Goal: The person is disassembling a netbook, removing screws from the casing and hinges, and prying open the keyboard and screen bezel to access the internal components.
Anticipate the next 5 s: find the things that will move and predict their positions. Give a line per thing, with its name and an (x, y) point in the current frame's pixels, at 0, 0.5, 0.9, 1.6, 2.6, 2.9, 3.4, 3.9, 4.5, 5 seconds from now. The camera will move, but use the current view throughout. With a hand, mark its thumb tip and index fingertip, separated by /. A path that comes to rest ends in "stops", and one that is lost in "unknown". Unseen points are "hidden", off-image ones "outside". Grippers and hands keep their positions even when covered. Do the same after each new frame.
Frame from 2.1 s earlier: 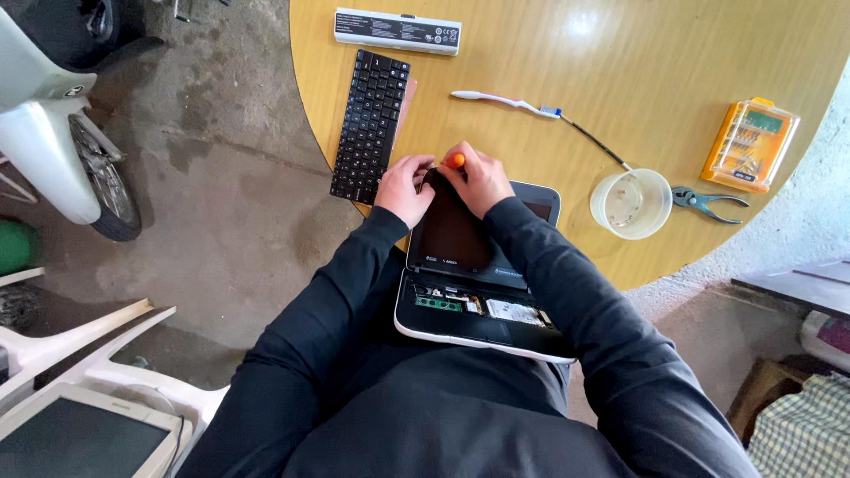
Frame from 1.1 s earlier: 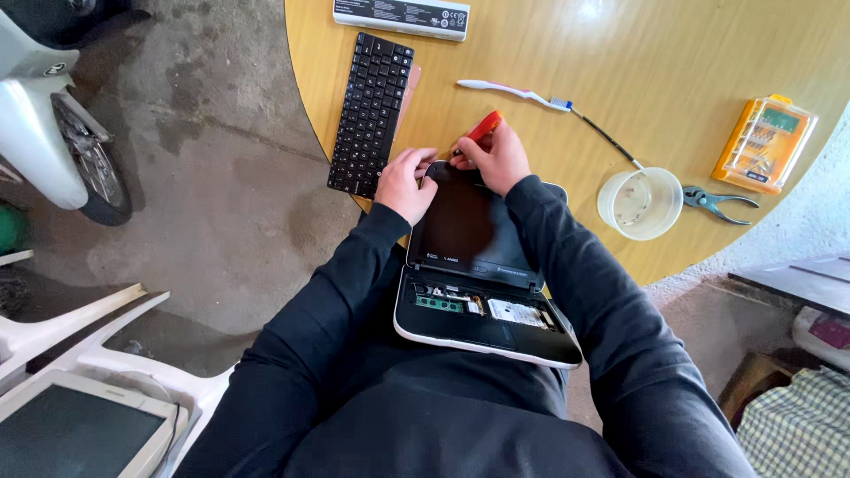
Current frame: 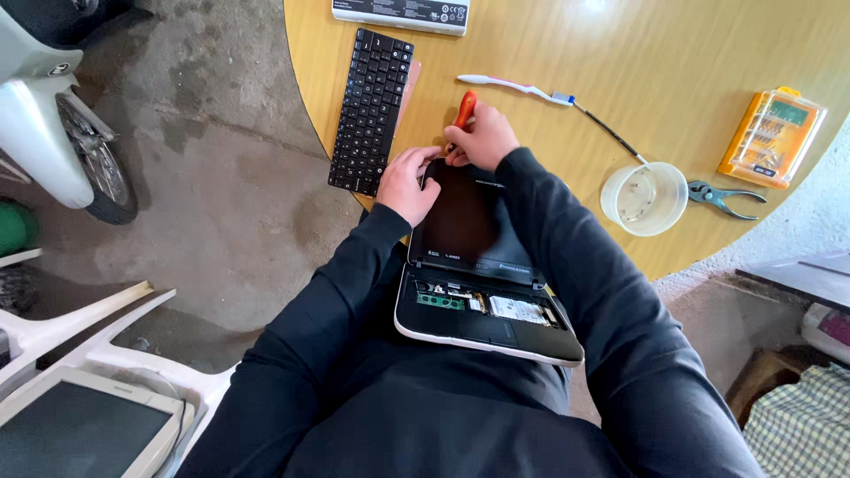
black and white netbook: (483, 267) (486, 266) (487, 265) (489, 266) (489, 266) (491, 267) (491, 266) (489, 263) (466, 256) (462, 255)
orange-handled screwdriver: (462, 116) (489, 114) (550, 149) (551, 151) (532, 160) (537, 136) (564, 129) (588, 201) (582, 207) (584, 195)
left hand: (430, 181)/(437, 151) (437, 185)/(450, 155) (444, 184)/(453, 157) (468, 184)/(474, 168) (469, 186)/(474, 168) (470, 187)/(476, 169) (472, 188)/(475, 169) (500, 201)/(510, 175) (498, 189)/(507, 168) (489, 194)/(499, 170)
right hand: (426, 141)/(449, 133) (464, 126)/(477, 122) (528, 152)/(538, 145) (530, 157)/(539, 147) (512, 170)/(523, 164) (511, 152)/(523, 144) (542, 137)/(552, 132) (562, 195)/(573, 193) (559, 200)/(572, 195) (562, 188)/(578, 186)

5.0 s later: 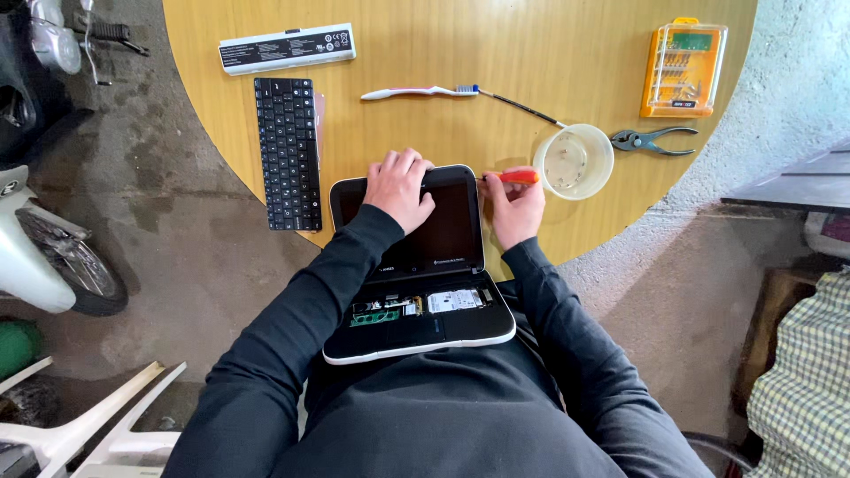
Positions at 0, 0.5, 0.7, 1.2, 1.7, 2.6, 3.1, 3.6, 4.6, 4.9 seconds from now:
orange-handled screwdriver: (513, 177) (490, 180) (507, 166) (494, 171) (528, 209) (558, 195) (525, 198) (526, 196) stops
right hand: (490, 175)/(505, 169) (470, 177)/(492, 178) (476, 171)/(499, 168) (482, 170)/(498, 169) (518, 204)/(519, 202) (555, 187)/(540, 194) (507, 194)/(525, 192) (504, 190)/(527, 191) (502, 187)/(512, 185) (502, 189)/(515, 186)

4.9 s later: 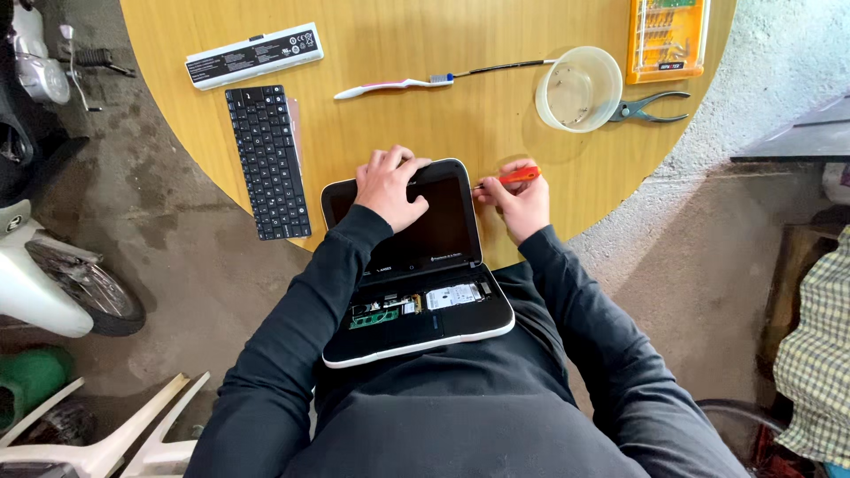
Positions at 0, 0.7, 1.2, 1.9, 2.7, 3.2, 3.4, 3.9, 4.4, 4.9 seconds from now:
orange-handled screwdriver: (513, 177) (514, 179) (514, 181) (487, 192) (476, 206) (504, 206) (502, 206) (497, 191) (524, 183) (515, 217)
right hand: (488, 177)/(501, 173) (487, 181)/(502, 180) (488, 179)/(503, 180) (462, 189)/(485, 190) (460, 196)/(472, 199) (482, 193)/(492, 193) (475, 194)/(489, 197) (468, 188)/(484, 189) (500, 174)/(508, 179) (490, 215)/(497, 210)

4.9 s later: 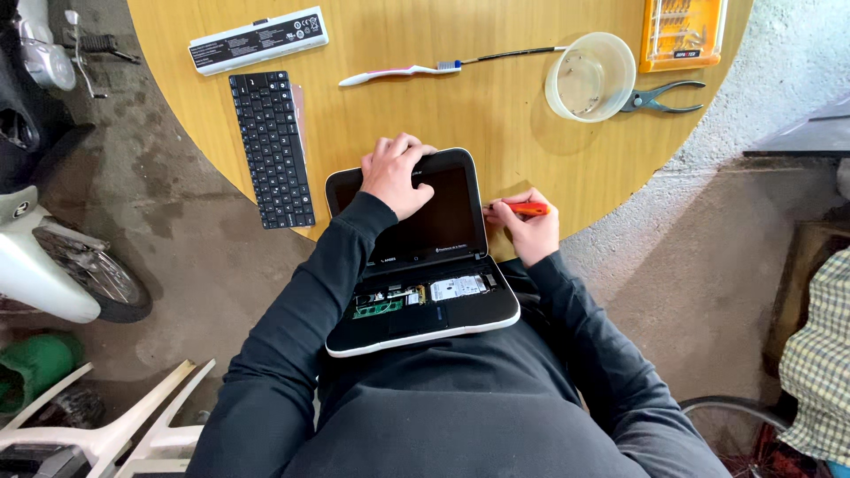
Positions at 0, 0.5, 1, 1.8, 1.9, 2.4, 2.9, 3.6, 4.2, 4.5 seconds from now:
orange-handled screwdriver: (521, 208) (522, 215) (524, 216) (503, 229) (500, 240) (520, 204) (525, 229) (528, 235) (518, 240) (527, 239)
right hand: (496, 205)/(503, 201) (495, 211)/(505, 208) (499, 212)/(508, 209) (478, 225)/(489, 223) (478, 228)/(485, 229) (487, 210)/(499, 204) (498, 228)/(507, 224) (505, 232)/(510, 228) (488, 240)/(499, 236) (504, 239)/(509, 234)

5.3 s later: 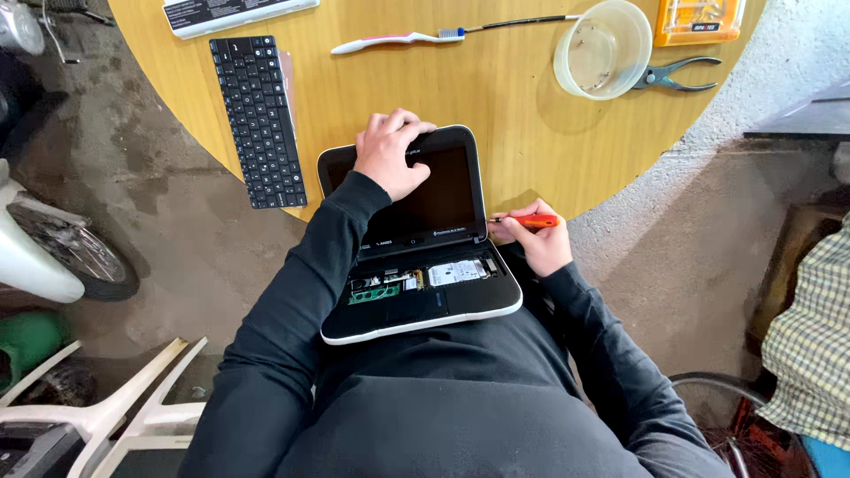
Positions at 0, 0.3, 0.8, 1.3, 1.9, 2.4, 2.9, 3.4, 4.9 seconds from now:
orange-handled screwdriver: (529, 220) (520, 223) (510, 227) (527, 212) (543, 189) (466, 127) (458, 129) (455, 130) (422, 111)
left hand: (416, 171)/(431, 135) (417, 170)/(431, 135) (418, 168)/(432, 135) (419, 167)/(431, 134) (421, 157)/(436, 130) (418, 158)/(438, 125) (415, 157)/(422, 136) (403, 157)/(417, 134) (364, 154)/(372, 141)
right hand: (506, 218)/(512, 213) (489, 224)/(500, 217) (486, 227)/(496, 222) (499, 212)/(504, 212) (524, 183)/(521, 180) (452, 142)/(464, 127) (450, 147)/(459, 132) (454, 151)/(461, 135) (407, 129)/(421, 102)

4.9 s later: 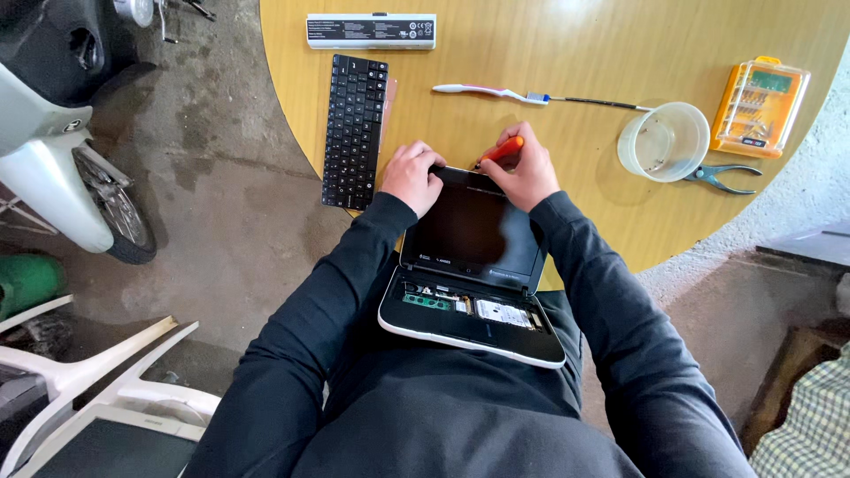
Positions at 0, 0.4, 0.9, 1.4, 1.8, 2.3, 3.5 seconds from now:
orange-handled screwdriver: (502, 151) (502, 149) (486, 155) (489, 131) (498, 123) (480, 137) (566, 236)
left hand: (431, 178)/(441, 168) (432, 179)/(442, 168) (435, 185)/(447, 169) (435, 182)/(447, 168) (422, 176)/(440, 167) (421, 175)/(436, 167) (404, 224)/(404, 219)
right hand: (484, 164)/(503, 144) (482, 162)/(502, 144) (472, 170)/(484, 157) (472, 146)/(481, 137) (479, 130)/(486, 132) (464, 145)/(473, 141) (544, 245)/(551, 232)

